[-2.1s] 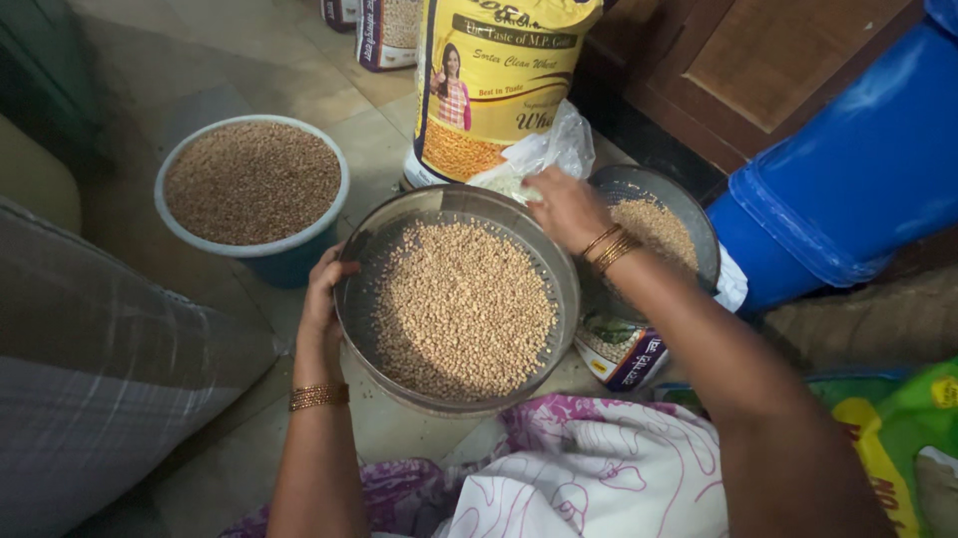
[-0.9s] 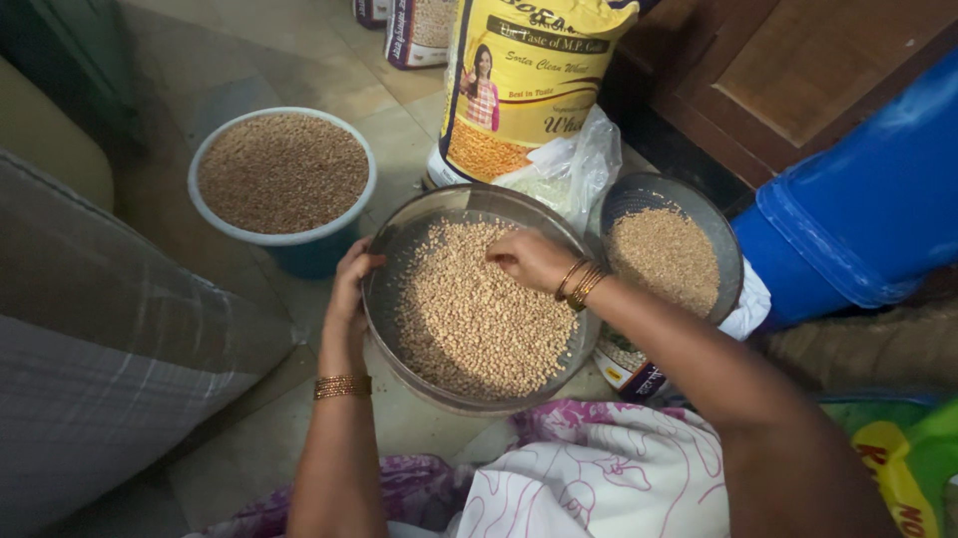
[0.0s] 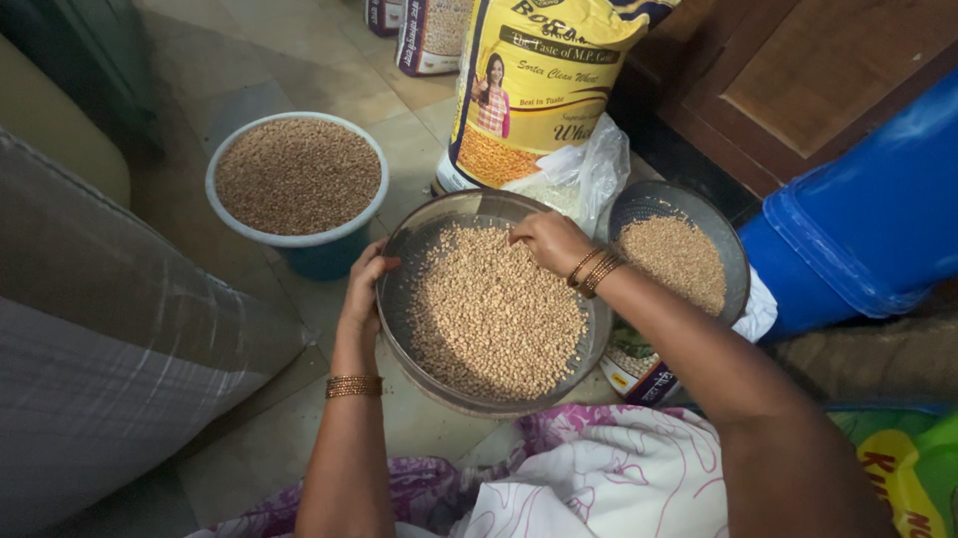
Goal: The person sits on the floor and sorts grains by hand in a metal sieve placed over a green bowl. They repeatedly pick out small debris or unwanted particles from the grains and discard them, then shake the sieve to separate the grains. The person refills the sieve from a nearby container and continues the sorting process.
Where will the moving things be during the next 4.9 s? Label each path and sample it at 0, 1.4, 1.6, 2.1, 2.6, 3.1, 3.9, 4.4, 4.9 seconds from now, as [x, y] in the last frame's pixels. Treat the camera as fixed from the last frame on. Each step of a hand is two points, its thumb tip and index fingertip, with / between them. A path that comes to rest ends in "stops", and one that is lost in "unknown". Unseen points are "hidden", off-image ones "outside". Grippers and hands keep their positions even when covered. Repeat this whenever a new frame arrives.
right hand: [523, 244]/[510, 242] [559, 271]/[547, 270] [545, 284]/[527, 281] [545, 255]/[536, 233] [440, 334]/[420, 300] [527, 291]/[507, 290] [553, 283]/[545, 272] [538, 268]/[534, 271] [504, 332]/[494, 317]

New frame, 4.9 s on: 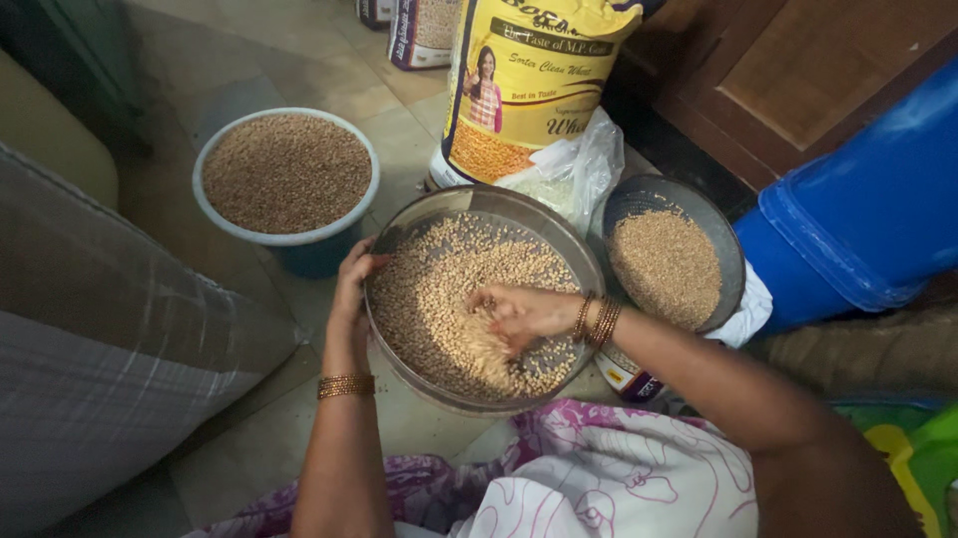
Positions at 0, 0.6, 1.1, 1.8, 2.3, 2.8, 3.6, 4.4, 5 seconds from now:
right hand: [492, 331]/[482, 315] [478, 367]/[433, 357] [537, 319]/[519, 323] [510, 264]/[504, 264] [501, 261]/[501, 261] [540, 239]/[535, 234] [408, 289]/[404, 266] [525, 266]/[509, 233] [504, 389]/[477, 384]

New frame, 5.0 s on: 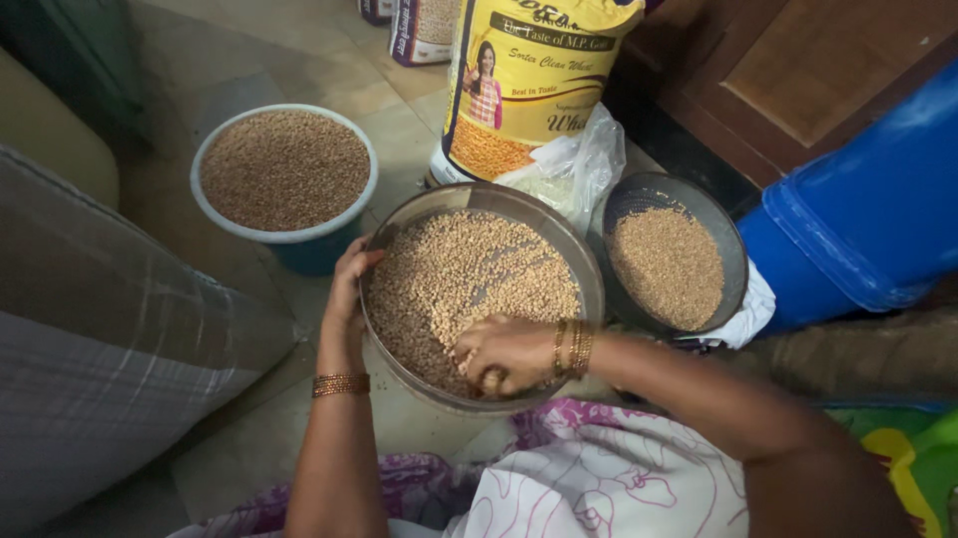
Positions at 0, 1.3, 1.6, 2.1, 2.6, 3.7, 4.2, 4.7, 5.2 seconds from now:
right hand: [503, 389]/[476, 384] [513, 254]/[496, 223] [457, 295]/[407, 267] [511, 370]/[496, 359] [560, 270]/[552, 263] [485, 264]/[488, 267] [541, 218]/[538, 210] [558, 256]/[542, 256] [509, 307]/[477, 310]

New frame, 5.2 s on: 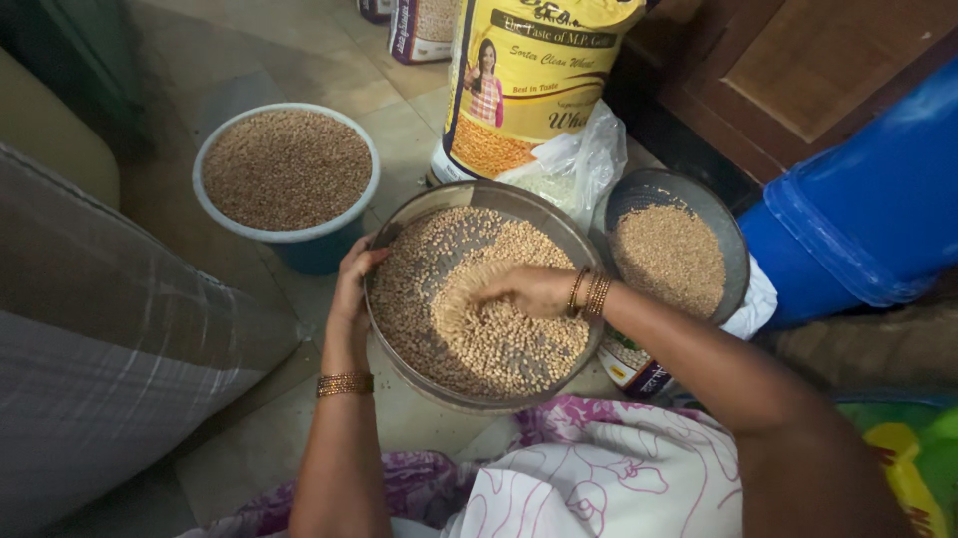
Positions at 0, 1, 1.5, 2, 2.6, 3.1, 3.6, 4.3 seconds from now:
right hand: [512, 304]/[480, 307] [543, 258]/[527, 258] [505, 278]/[512, 277] [581, 195]/[570, 169] [545, 266]/[518, 249] [469, 378]/[436, 369] [535, 237]/[517, 220] [533, 238]/[502, 210]

